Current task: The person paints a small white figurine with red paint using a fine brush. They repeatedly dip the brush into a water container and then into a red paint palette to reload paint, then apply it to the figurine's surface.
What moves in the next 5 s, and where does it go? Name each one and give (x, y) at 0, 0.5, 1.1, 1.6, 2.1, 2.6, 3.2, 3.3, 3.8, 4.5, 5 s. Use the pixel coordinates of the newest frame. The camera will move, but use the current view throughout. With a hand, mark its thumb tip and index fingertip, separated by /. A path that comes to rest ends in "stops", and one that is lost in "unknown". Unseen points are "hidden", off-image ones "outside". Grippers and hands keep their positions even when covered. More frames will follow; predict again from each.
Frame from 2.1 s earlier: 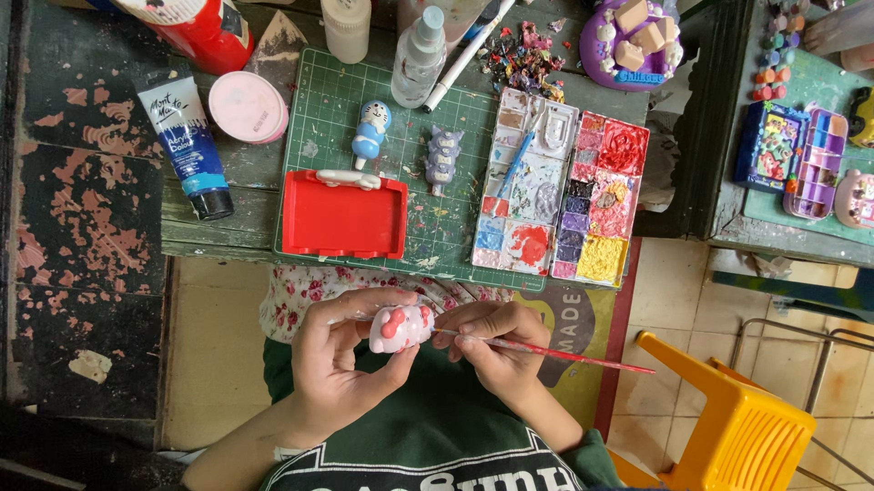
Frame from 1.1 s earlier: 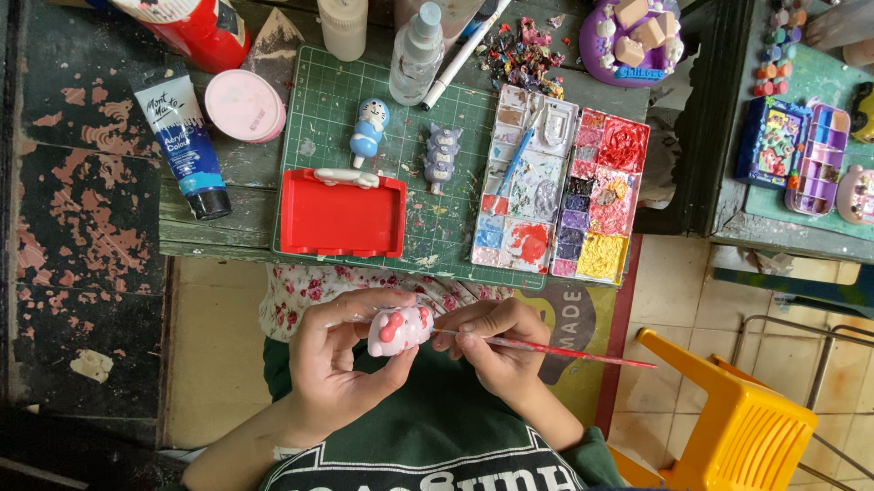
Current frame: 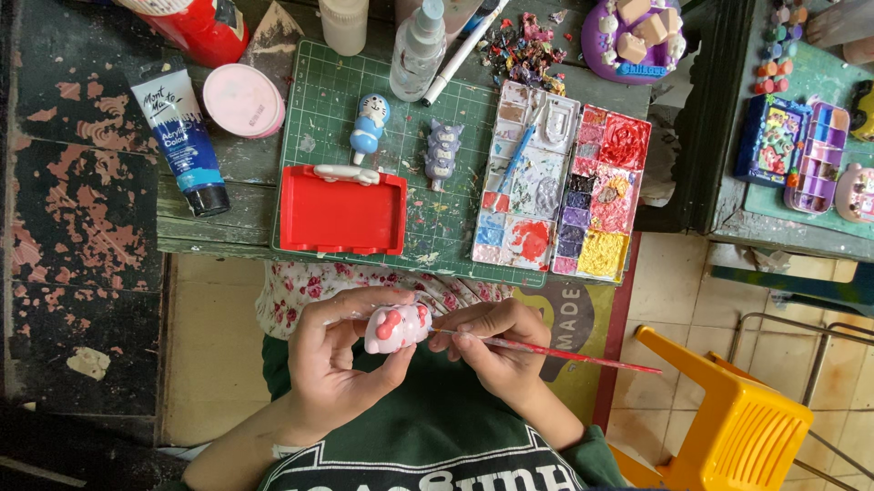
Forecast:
small white cat figurine with red bows: (396, 327) (391, 309) (393, 314) (398, 326) (399, 327) (396, 328) (395, 330) (395, 330) (394, 329) (394, 328) (391, 322)
left hand: (410, 348)/(365, 296) (397, 336)/(370, 277) (401, 338)/(371, 293) (410, 346)/(369, 307) (411, 347)/(369, 306) (408, 346)/(366, 307) (408, 348)/(366, 310) (408, 348)/(366, 309) (407, 348)/(364, 308) (407, 346)/(364, 306) (403, 345)/(360, 295)
right hand: (464, 333)/(471, 326) (485, 335)/(489, 328) (462, 337)/(473, 331) (454, 336)/(471, 328) stops

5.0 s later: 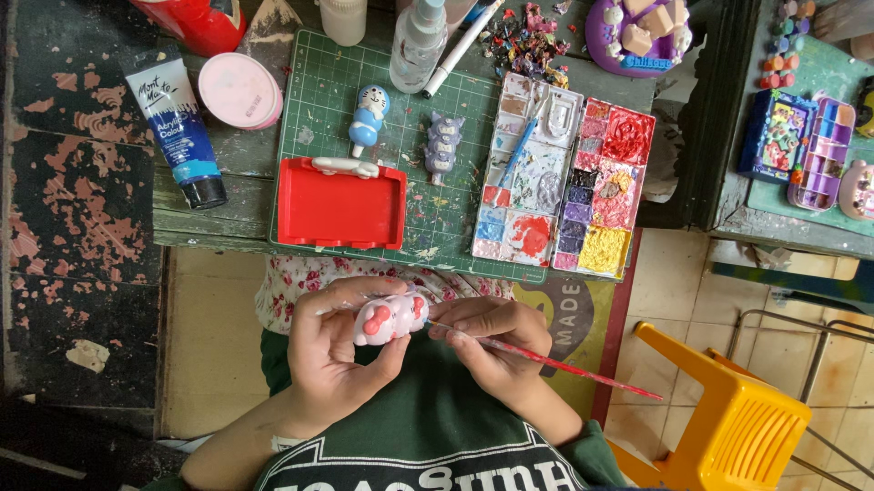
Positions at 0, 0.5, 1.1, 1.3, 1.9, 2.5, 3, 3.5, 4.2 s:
small white cat figurine with red bows: (391, 318) (386, 259) (365, 218) (364, 213) (352, 214) (343, 221) (309, 233) (314, 234) (316, 228)
fine red-handled paintbrush: (545, 360) (589, 313) (589, 282) (588, 275) (614, 181) outside outside outside outside
left hand: (403, 341)/(359, 291) (383, 284)/(371, 231) (364, 240)/(355, 191) (357, 227)/(356, 186) (349, 231)/(342, 185) (341, 248)/(331, 195) (308, 256)/(295, 205) (311, 257)/(300, 207) (318, 249)/(306, 200)
right hand: (453, 331)/(467, 325) (535, 281)/(539, 289) (527, 250)/(529, 254) (523, 244)/(525, 244) (575, 169)/(581, 178) outside outside outside outside

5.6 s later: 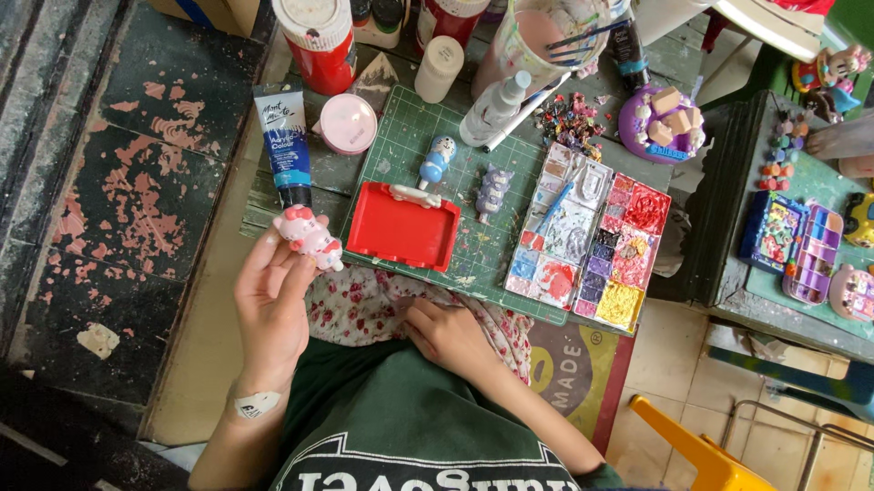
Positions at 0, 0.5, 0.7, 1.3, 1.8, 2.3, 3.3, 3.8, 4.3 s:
small white cat figurine with red bows: (309, 237) (308, 238) (312, 239) (327, 235) (352, 241) (354, 245) (344, 250) (346, 251) (390, 269)
fine red-handled paintbrush: hidden hidden hidden hidden (599, 24) (546, 331) (447, 328) (445, 332) (602, 300)
left hand: (307, 257)/(289, 211) (309, 259)/(289, 210) (313, 260)/(296, 213) (324, 256)/(311, 210) (348, 264)/(337, 216) (350, 265)/(342, 219) (341, 268)/(329, 219) (342, 269)/(332, 223) (382, 290)/(381, 243)
right hand: (410, 328)/(405, 319) (418, 305)/(432, 306) (423, 311)/(434, 311) (554, 23)/(572, 19) outside/(624, 6) (512, 307)/(512, 304) (418, 316)/(429, 312) (427, 322)/(434, 315) (595, 299)/(587, 287)

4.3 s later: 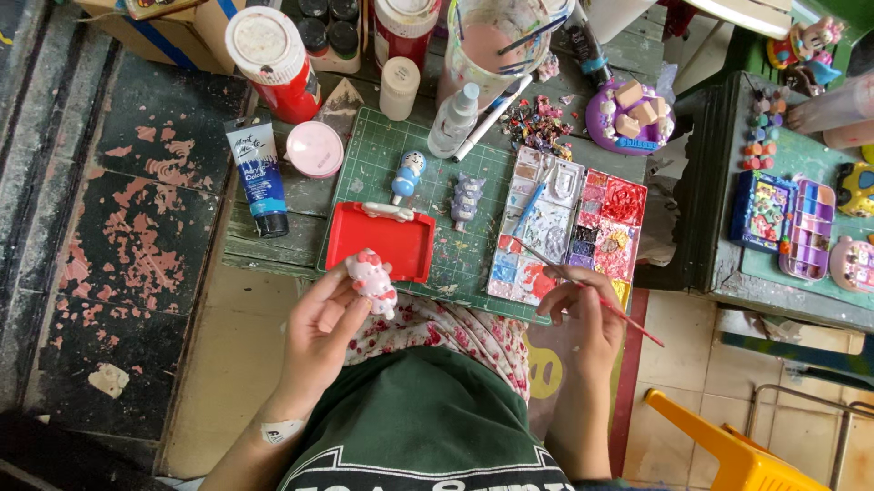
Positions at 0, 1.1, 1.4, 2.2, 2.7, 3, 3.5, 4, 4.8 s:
small white cat figurine with red bows: (371, 281) (366, 303) (365, 303) (375, 308) (413, 320) (425, 327) (429, 330) stops
fine red-handled paintbrush: (587, 292) (599, 293) (581, 269) (576, 273) (590, 312) (567, 333) (563, 342) stops
left hand: (365, 301)/(361, 256) (360, 322)/(357, 275) (361, 321)/(354, 276) (373, 324)/(367, 280) (405, 338)/(406, 291) (422, 350)/(418, 298) (429, 354)/(424, 301) stops
right hand: (581, 291)/(571, 281) (544, 273)/(552, 274) (523, 255)/(530, 255) (525, 253)/(536, 259) (551, 301)/(541, 309) (506, 330)/(504, 334) (500, 338)/(498, 339) stops

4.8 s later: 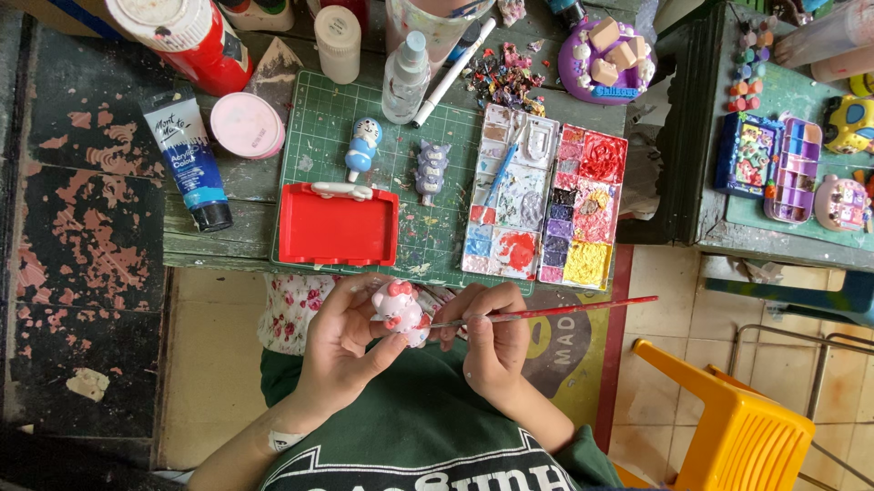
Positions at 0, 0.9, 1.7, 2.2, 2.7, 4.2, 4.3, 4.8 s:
right hand: (477, 316)/(474, 315) (479, 314)/(474, 315) (500, 310)/(494, 311) (490, 310)/(486, 314) (476, 312)/(474, 314) stops

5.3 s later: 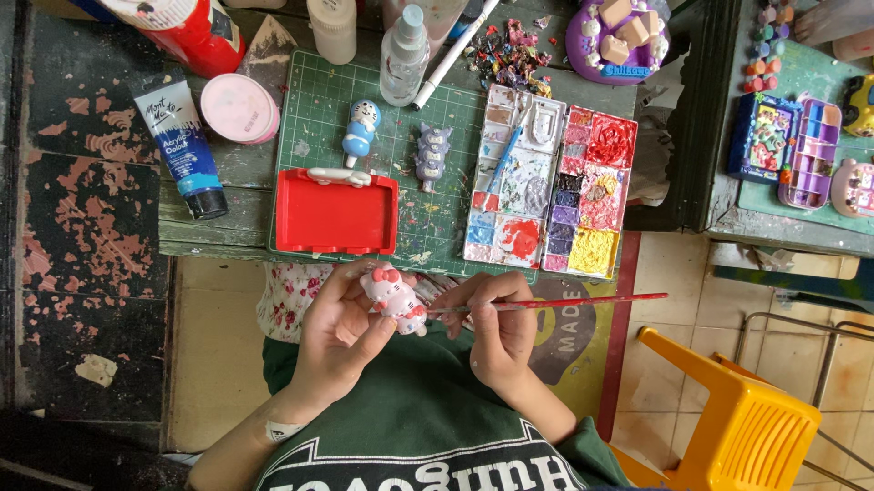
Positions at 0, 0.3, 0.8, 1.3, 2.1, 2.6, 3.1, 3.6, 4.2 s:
small white cat figurine with red bows: (393, 297) (390, 281) (371, 245) (371, 232) (371, 235) (376, 238) (387, 243) (394, 244) (398, 253)
fine red-handled paintbrush: (546, 303) (576, 286) (621, 279) (628, 268) (590, 276) (508, 288) (478, 320) (481, 321) (488, 320)
left hand: (389, 320)/(382, 264) (385, 304)/(385, 252) (366, 268)/(358, 220) (371, 255)/(356, 209) (374, 254)/(354, 208) (374, 255)/(360, 213) (380, 263)/(365, 218) (384, 270)/(367, 222) (381, 281)/(371, 239)
right hand: (485, 300)/(481, 302) (538, 274)/(526, 276) (587, 258)/(576, 260) (577, 241)/(571, 242) (538, 244)/(541, 240) (488, 255)/(471, 249) (423, 270)/(438, 258) (432, 267)/(453, 252) (441, 266)/(460, 255)

